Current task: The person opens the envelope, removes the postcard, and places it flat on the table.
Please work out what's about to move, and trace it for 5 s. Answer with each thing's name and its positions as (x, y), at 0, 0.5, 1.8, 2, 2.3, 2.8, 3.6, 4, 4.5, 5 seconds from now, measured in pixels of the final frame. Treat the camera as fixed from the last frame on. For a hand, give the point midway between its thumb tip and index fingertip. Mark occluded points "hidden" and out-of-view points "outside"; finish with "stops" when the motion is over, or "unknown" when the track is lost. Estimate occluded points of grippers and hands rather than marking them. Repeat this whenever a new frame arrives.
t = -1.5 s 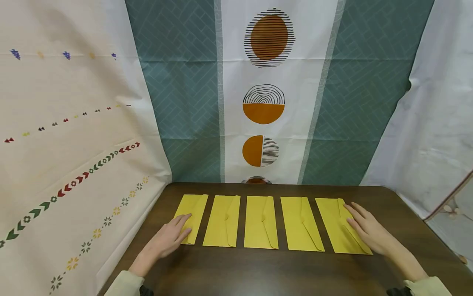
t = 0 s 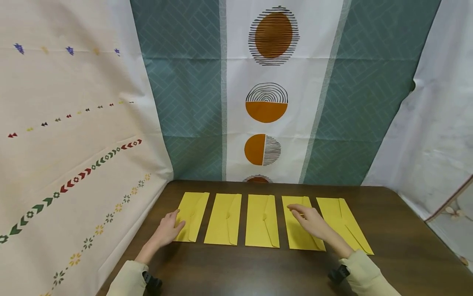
yellow envelope: (191, 216) (191, 216) (191, 216) (192, 215) (190, 214) (188, 208) (219, 207) (235, 212) (250, 214) (257, 218)
left hand: (179, 216) (175, 218) (179, 227) (178, 227) (176, 224) (175, 212) (209, 211) (223, 215) (238, 218) (243, 217)
right hand: (287, 210) (273, 213) (240, 217) (236, 219) (229, 220) (231, 219) (241, 216) (245, 215) (257, 217) (266, 221)

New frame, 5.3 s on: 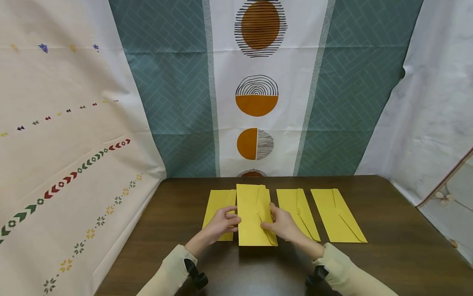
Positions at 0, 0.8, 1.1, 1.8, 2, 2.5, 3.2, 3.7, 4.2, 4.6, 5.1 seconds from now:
yellow envelope: (254, 215) (260, 214) (261, 212) (261, 209) (262, 209) (264, 210) (266, 209) (267, 207) (266, 209) stops
red postcard: hidden hidden hidden hidden hidden hidden (276, 190) (281, 193) (281, 204) stops
left hand: (238, 214) (244, 214) (245, 213) (244, 211) (245, 211) (246, 211) (251, 212) (258, 223) (256, 224) stops
right hand: (264, 214) (270, 212) (274, 207) (284, 198) (283, 201) (276, 211) (273, 208) (278, 205) (279, 208) stops

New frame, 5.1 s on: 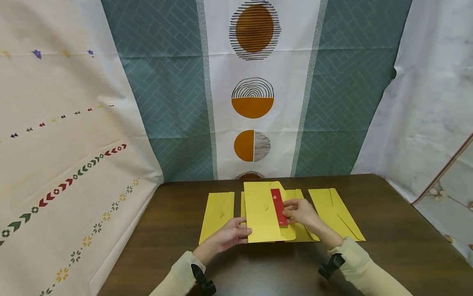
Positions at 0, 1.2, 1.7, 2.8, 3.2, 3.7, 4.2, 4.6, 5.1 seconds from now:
yellow envelope: (262, 211) (258, 210) (255, 209) (241, 205) (239, 206) (237, 206) (232, 205) (227, 205) (222, 205)
red postcard: (279, 208) (281, 204) (285, 203) (291, 196) (293, 198) (295, 197) (301, 195) (305, 195) (309, 196)
left hand: (253, 226) (246, 224) (238, 220) (226, 219) (223, 219) (221, 218) (215, 216) (210, 217) (206, 217)
right hand: (281, 210) (288, 207) (295, 203) (302, 200) (304, 201) (307, 200) (313, 199) (316, 198) (321, 198)

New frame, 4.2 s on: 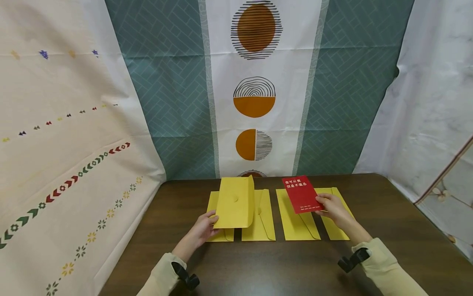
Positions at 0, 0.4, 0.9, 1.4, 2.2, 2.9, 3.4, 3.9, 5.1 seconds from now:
yellow envelope: (234, 203) (229, 203) (224, 203) (221, 205) (213, 206) (207, 202) (201, 205) (194, 205) (181, 211)
red postcard: (302, 194) (306, 194) (310, 194) (312, 195) (318, 192) (331, 187) (337, 187) (344, 185) (357, 188)
left hand: (217, 214) (212, 215) (208, 214) (204, 216) (196, 217) (191, 216) (184, 218) (176, 219) (160, 223)
right hand: (314, 197) (317, 197) (323, 197) (323, 198) (331, 196) (343, 193) (351, 190) (357, 189) (366, 192)

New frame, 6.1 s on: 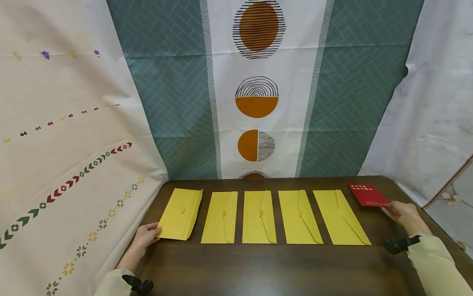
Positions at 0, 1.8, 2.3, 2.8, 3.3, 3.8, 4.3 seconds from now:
red postcard: (369, 195) hidden (355, 191) stops
left hand: (157, 227) (155, 230) (156, 229) (156, 227) (162, 217) (169, 212) (176, 210)

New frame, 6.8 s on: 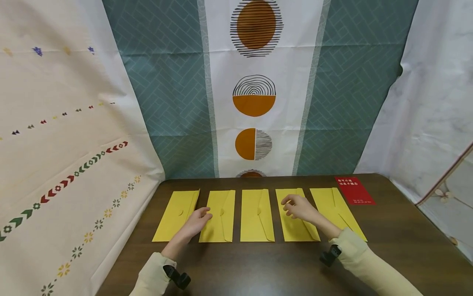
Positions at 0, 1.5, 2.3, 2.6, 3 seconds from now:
right hand: (282, 206) (240, 213) (232, 217) (233, 219) (231, 222)

